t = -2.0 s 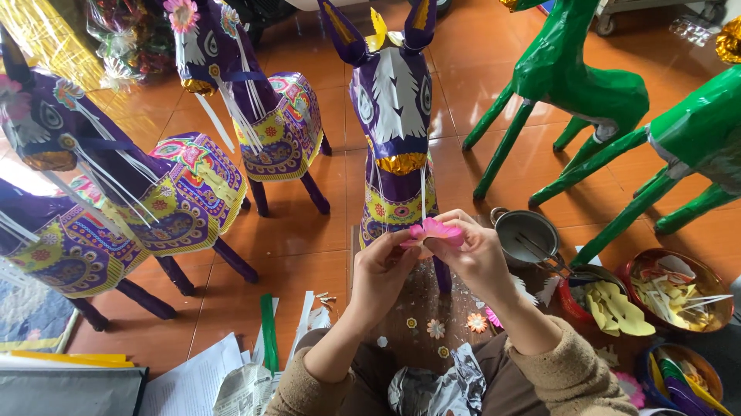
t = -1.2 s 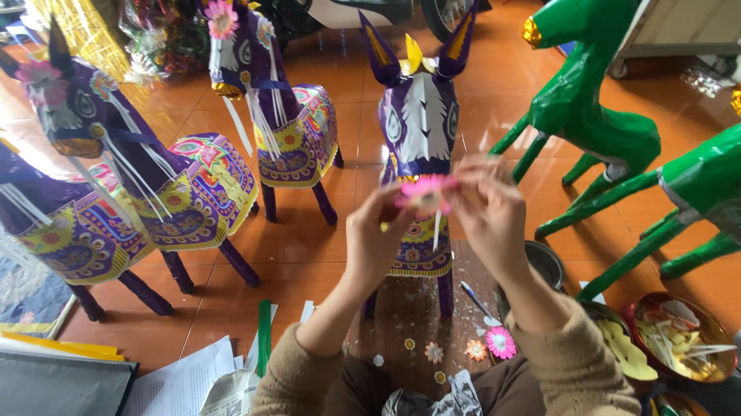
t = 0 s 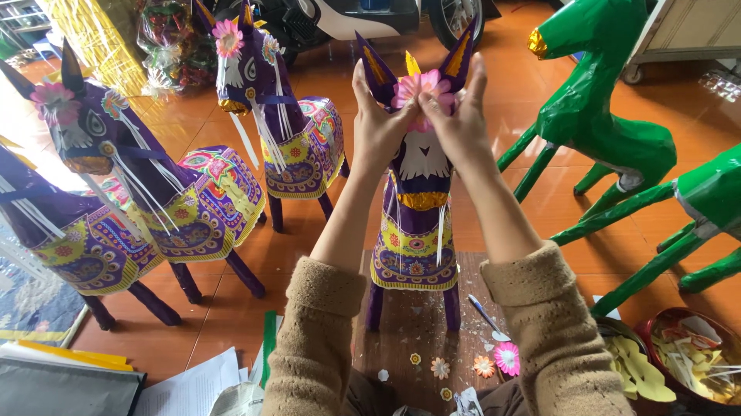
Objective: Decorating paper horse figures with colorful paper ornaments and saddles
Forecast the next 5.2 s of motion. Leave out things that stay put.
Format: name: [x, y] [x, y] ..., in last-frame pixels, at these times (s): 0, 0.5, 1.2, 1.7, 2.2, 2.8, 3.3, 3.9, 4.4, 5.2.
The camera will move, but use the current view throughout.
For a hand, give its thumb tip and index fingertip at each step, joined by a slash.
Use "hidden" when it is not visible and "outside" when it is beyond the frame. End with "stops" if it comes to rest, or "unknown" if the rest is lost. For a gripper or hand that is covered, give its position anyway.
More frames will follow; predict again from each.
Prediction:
left hand: [422, 97]/[358, 61] [420, 100]/[374, 66] [414, 98]/[387, 76] [411, 101]/[384, 76] [401, 110]/[378, 77] [403, 103]/[385, 80] [402, 105]/[385, 78] [400, 111]/[373, 83] [381, 142]/[404, 108] [361, 157]/[392, 128]
right hand: [421, 94]/[478, 55] [426, 96]/[476, 56] [443, 97]/[472, 64] [435, 115]/[420, 102] [472, 124]/[438, 98] [449, 121]/[427, 101] [443, 107]/[422, 100] [482, 117]/[456, 115] [460, 135]/[437, 111] [480, 127]/[454, 103]

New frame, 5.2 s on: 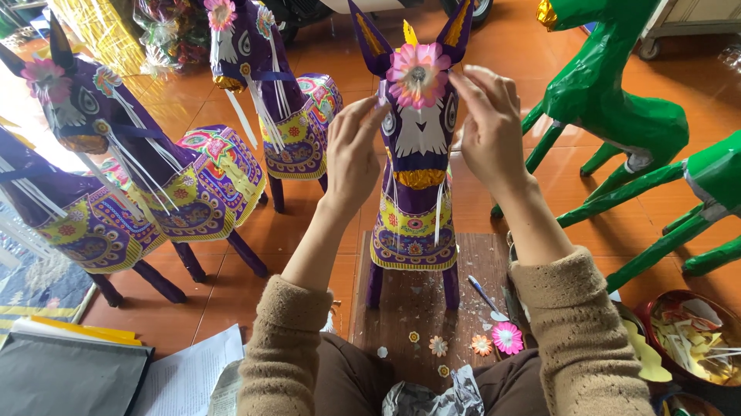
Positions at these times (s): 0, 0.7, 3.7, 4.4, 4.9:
green paper horse: [602, 106] [602, 106] [574, 88] [476, 128] [442, 205]
left hand: [357, 136]/[388, 105] [362, 322]/[365, 315] unknown
right hand: [481, 104]/[453, 78] [481, 274]/[478, 271] [512, 145]/[529, 138] [402, 194]/[417, 181] [372, 266]/[391, 247]

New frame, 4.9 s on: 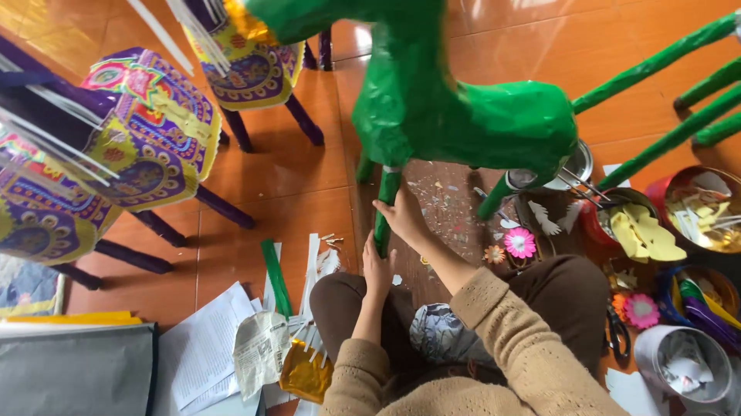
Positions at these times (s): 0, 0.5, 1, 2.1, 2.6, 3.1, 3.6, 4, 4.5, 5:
green paper horse: [446, 116] [446, 145] [433, 141] [451, 128] [456, 132] [453, 139] [446, 137] [421, 140] [430, 137] [430, 139]
glue swab stick: [575, 187] [579, 180] [583, 173] [457, 106] [445, 109] [419, 106] [425, 200] [544, 199] [431, 206] [481, 205]
left hand: [395, 251]/[372, 230] [396, 250]/[379, 229] [383, 265]/[377, 252] [399, 232]/[386, 229] [401, 234]/[386, 226] stops
right hand: [372, 203]/[390, 177] [504, 235]/[499, 232] [582, 197]/[576, 191] [492, 192]/[484, 168] [475, 181]/[472, 168] [467, 162]/[467, 154] [452, 238]/[445, 234] [546, 229]/[540, 224] [437, 228]/[439, 228] [491, 233]/[488, 234]

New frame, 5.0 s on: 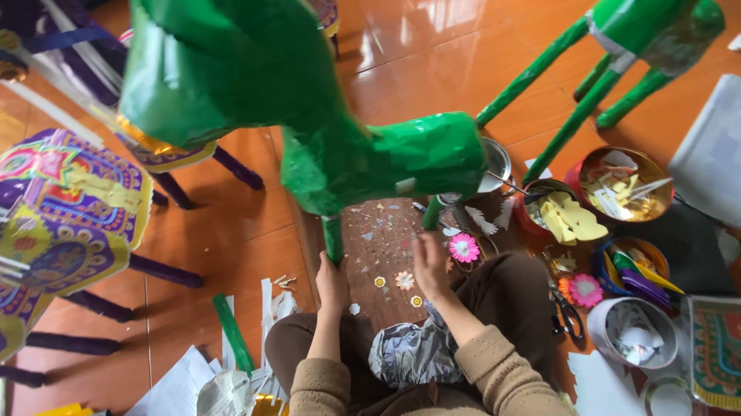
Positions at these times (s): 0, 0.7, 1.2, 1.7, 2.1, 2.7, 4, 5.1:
green paper horse: [365, 159] [359, 152] [366, 153] [344, 161] [315, 170] [334, 149] stops
glue swab stick: [412, 213] [429, 211] [380, 219] [487, 185] [484, 172] [492, 178] stops
left hand: [348, 257]/[332, 254] [348, 257]/[333, 254] [351, 256]/[333, 255] [348, 258]/[332, 257] [345, 263]/[328, 262] [490, 323]/[496, 319] [567, 295]/[566, 296] unknown
right hand: [417, 238]/[416, 240] [428, 235]/[427, 235] [393, 248]/[387, 249] [492, 212]/[492, 208] [504, 184]/[504, 183] [645, 336]/[642, 344] outside outside

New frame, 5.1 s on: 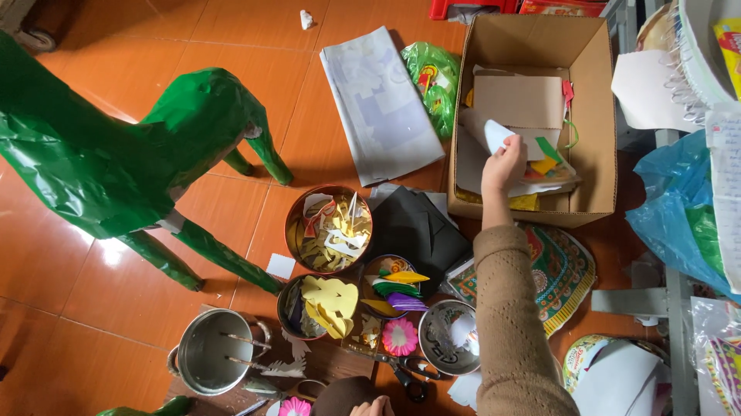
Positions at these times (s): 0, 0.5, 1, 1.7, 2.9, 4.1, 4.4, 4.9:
glue swab stick: [245, 341] [245, 341] [245, 341] [245, 341] [245, 341] [256, 400] [297, 411] outside
green and red paper saddle: [553, 272] [553, 272] [553, 272] [553, 272] outside outside stops
pointed patterned paper panel with yellow fringe: hidden hidden [506, 127] [407, 237] [403, 258] stops
right hand: [504, 150]/[506, 145] [468, 177]/[471, 173] [501, 150]/[503, 155] [385, 318]/[386, 312] outside outside outside outside

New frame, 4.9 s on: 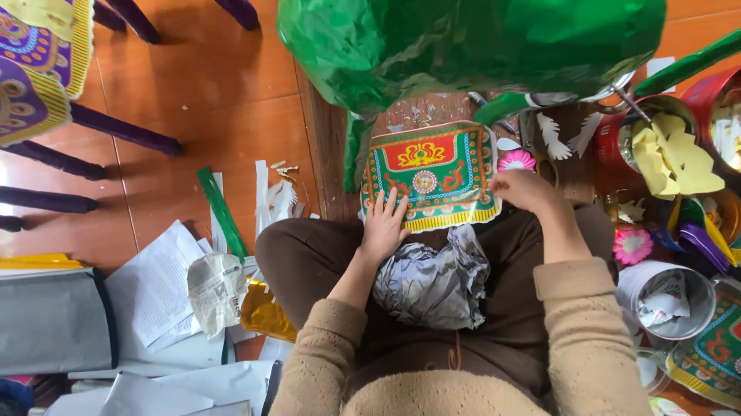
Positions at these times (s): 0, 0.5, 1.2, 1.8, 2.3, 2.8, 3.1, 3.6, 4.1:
glue swab stick: [461, 192] [447, 145] [540, 192] [640, 96] stops
pale yellow paper cutout: [674, 156] [674, 156] [674, 156] [674, 156] [686, 154] [672, 150] [669, 161] [605, 172] [421, 193]
left hand: [409, 232]/[407, 198] [405, 234]/[405, 198] [406, 226]/[408, 197] [407, 219]/[408, 196] [407, 220]/[409, 196] [407, 219]/[409, 197] [406, 220]/[408, 197] [412, 205]/[416, 192] [415, 176]/[420, 179]
right hand: [496, 196]/[492, 195] [493, 166]/[491, 168] [566, 197]/[567, 198] [713, 122]/[700, 130] [655, 159]/[656, 165] [665, 161]/[686, 177] [724, 141]/[729, 174] [592, 192]/[592, 174] [428, 192]/[424, 171]

